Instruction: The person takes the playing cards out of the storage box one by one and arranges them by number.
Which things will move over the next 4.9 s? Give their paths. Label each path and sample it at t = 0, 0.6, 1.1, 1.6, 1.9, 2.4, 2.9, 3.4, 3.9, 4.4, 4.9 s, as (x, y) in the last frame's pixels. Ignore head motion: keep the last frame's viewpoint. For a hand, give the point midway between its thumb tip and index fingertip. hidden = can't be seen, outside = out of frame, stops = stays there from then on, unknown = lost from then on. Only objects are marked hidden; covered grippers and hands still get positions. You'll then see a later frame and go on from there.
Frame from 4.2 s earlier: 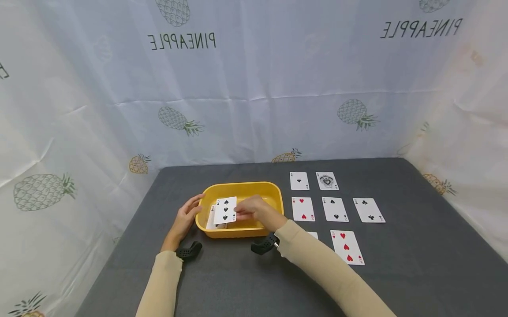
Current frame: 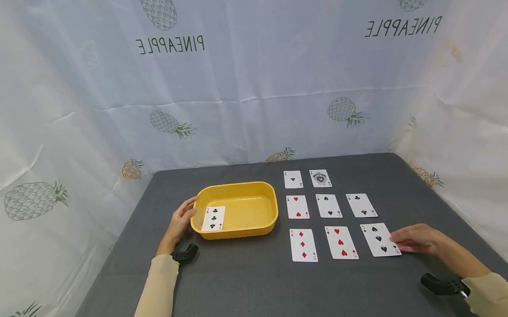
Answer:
three of clubs playing card: (214, 218) (214, 218) (214, 218) (214, 218) (214, 218) (214, 218) (214, 218) (214, 218) (212, 216) (212, 214) (218, 209)

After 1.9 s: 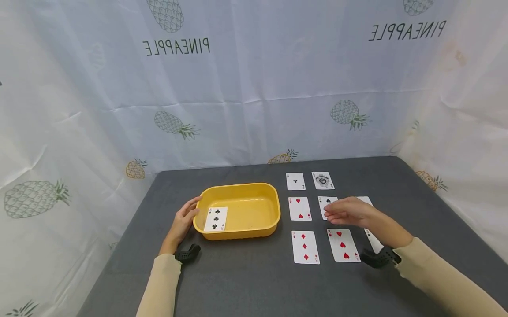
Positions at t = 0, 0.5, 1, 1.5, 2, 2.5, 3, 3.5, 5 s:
three of clubs playing card: (216, 218) (216, 218) (216, 218) (216, 218) (215, 217) (215, 215) (221, 209) (230, 205) (306, 207)
right hand: (325, 213) (280, 204) (240, 209) (225, 213) (221, 216) (222, 214) (228, 209) (238, 205) (314, 207)

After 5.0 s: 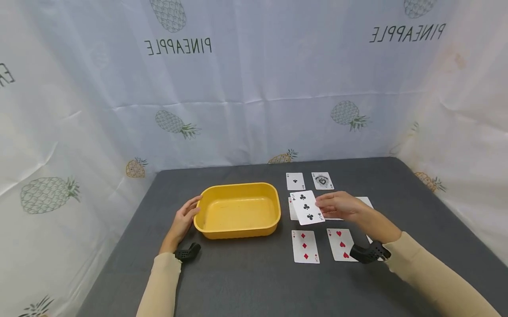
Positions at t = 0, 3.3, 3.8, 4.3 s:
three of clubs playing card: (306, 207) hidden hidden (415, 239)
left hand: (199, 204) (200, 203) (200, 203) (207, 186)

